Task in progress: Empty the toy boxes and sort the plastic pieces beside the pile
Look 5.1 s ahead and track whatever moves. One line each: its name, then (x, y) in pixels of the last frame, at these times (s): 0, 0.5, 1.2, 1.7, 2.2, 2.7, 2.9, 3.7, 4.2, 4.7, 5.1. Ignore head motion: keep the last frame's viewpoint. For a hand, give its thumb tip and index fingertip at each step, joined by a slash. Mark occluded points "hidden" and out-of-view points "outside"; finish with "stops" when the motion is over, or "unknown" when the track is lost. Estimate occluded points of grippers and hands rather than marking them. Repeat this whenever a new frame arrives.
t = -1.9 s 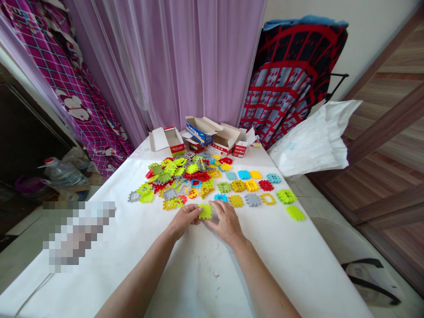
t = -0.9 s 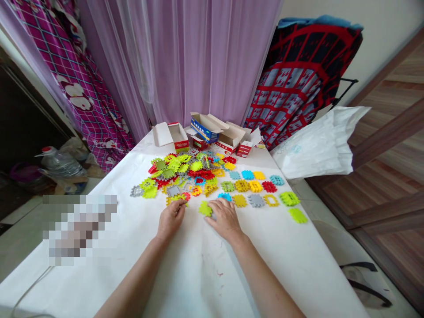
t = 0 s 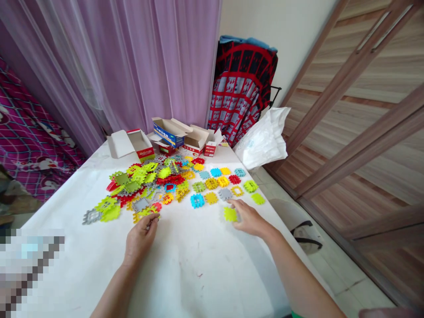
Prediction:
lime green square piece: (230, 214) (254, 218) (258, 196) stops
left hand: (155, 220)/(158, 217) (156, 219)/(157, 217) (155, 219)/(157, 216) (156, 219)/(157, 216) (156, 220)/(159, 217) (154, 221)/(159, 217) (155, 220)/(159, 215) (156, 224)/(162, 220) (166, 212)/(172, 210) stops
right hand: (237, 223)/(227, 205) (254, 223)/(258, 213) (258, 199)/(264, 192) (255, 202)/(262, 193) (250, 200)/(257, 193) (193, 209)/(188, 205) (193, 211)/(186, 210) (194, 209)/(187, 207) (191, 210)/(186, 209) (183, 182)/(182, 174) (178, 167)/(178, 161)

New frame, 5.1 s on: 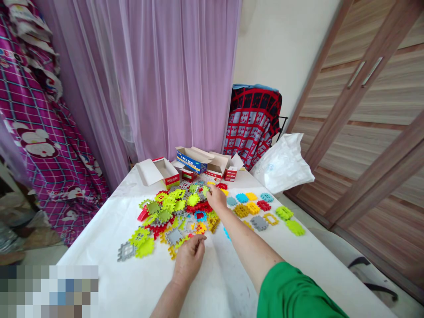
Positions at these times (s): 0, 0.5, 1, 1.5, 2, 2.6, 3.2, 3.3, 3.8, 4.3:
olive green square piece: (206, 190) (210, 225) (213, 243) (219, 243) (280, 232) (282, 231) stops
left hand: (200, 243)/(205, 240) (202, 236)/(200, 229) (207, 242)/(202, 242) (212, 246)/(208, 249) (211, 247)/(207, 249) stops
right hand: (207, 193)/(206, 187) (215, 224)/(213, 217) (214, 241)/(210, 230) (218, 254)/(220, 237) (278, 239)/(284, 232) (282, 238)/(288, 233) (284, 237)/(288, 229) (276, 234)/(276, 227) (214, 252)/(210, 254) (216, 252)/(211, 257)

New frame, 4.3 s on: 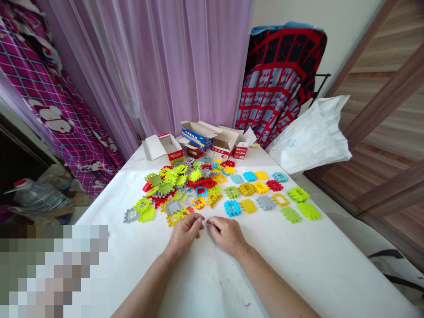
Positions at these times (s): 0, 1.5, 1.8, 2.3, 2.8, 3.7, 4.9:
olive green square piece: hidden hidden hidden (207, 208) (222, 206) (292, 213) (293, 213)
left hand: (204, 219)/(204, 222) (171, 202)/(170, 194) (163, 196)/(166, 191) (202, 207)/(199, 210) (206, 212)/(207, 215) (210, 218)/(211, 221) (159, 209)/(165, 212)
right hand: (212, 225)/(207, 228) (213, 225)/(208, 226) (213, 225)/(208, 226) (213, 221)/(217, 201) (223, 213)/(227, 200) (292, 217)/(301, 214) (235, 212)/(231, 210)

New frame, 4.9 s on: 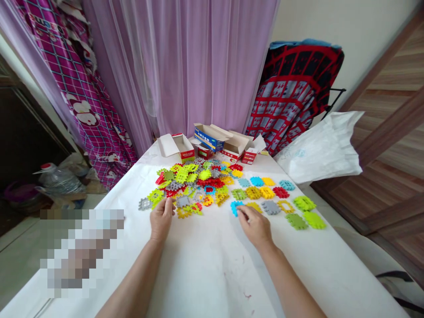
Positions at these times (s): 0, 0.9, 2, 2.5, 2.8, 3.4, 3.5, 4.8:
grey square frame piece: hidden hidden (189, 204) (192, 204) (225, 204) (278, 223) stops
left hand: (172, 199)/(177, 203) (177, 197)/(179, 202) (191, 203)/(185, 201) stops
right hand: (241, 211)/(237, 209) (204, 203)/(202, 201) (197, 211)/(194, 206) (194, 213)/(195, 203) (225, 212)/(228, 202) (279, 231)/(286, 224) stops

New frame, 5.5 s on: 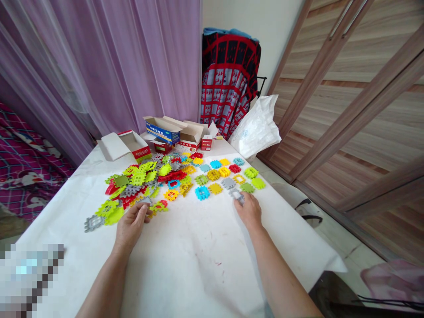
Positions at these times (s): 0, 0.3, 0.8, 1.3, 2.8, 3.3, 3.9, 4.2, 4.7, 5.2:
grey solid square piece: (146, 202) (146, 202) (146, 202) (146, 202) (135, 210) (177, 214) (193, 215) (235, 185) stops
left hand: (149, 205)/(149, 207) (149, 205)/(149, 206) (148, 205)/(148, 207) (130, 203)/(133, 206) (138, 210)/(138, 207) (173, 214)/(170, 214) (181, 217)/(179, 215) (180, 218)/(179, 218) stops
right hand: (237, 200)/(239, 194) (238, 200)/(239, 194) (237, 200)/(239, 194) (243, 196)/(242, 192) (225, 204)/(220, 202) (198, 220)/(198, 203) (196, 219)/(197, 203) (230, 187)/(236, 181) stops

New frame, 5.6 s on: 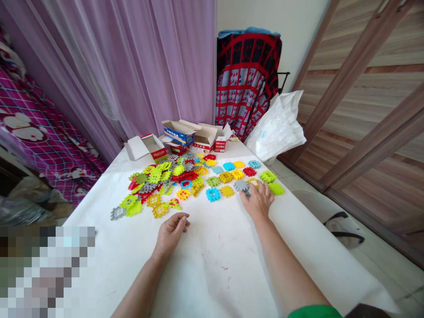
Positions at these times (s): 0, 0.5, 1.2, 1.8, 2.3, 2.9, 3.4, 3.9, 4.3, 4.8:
yellow square frame piece: (160, 210) (160, 210) (161, 211) (158, 213) (160, 219) (168, 210) (194, 216) (199, 204) (199, 206) (201, 209)
left hand: (187, 217)/(188, 218) (182, 217)/(184, 216) (160, 218)/(159, 215) (149, 211)/(150, 210) (167, 221)/(162, 211) (164, 208)/(164, 199) (196, 213)/(194, 207) (196, 205)/(194, 201) (195, 207)/(193, 202) (199, 211)/(196, 207)
right hand: (243, 192)/(248, 184) (236, 196)/(235, 189) (237, 197)/(235, 190) (237, 196)/(234, 190) (236, 196)/(234, 191) (228, 199)/(225, 192) (200, 222)/(197, 203) (199, 215)/(206, 203) (204, 213)/(203, 199) (204, 215)/(201, 201)

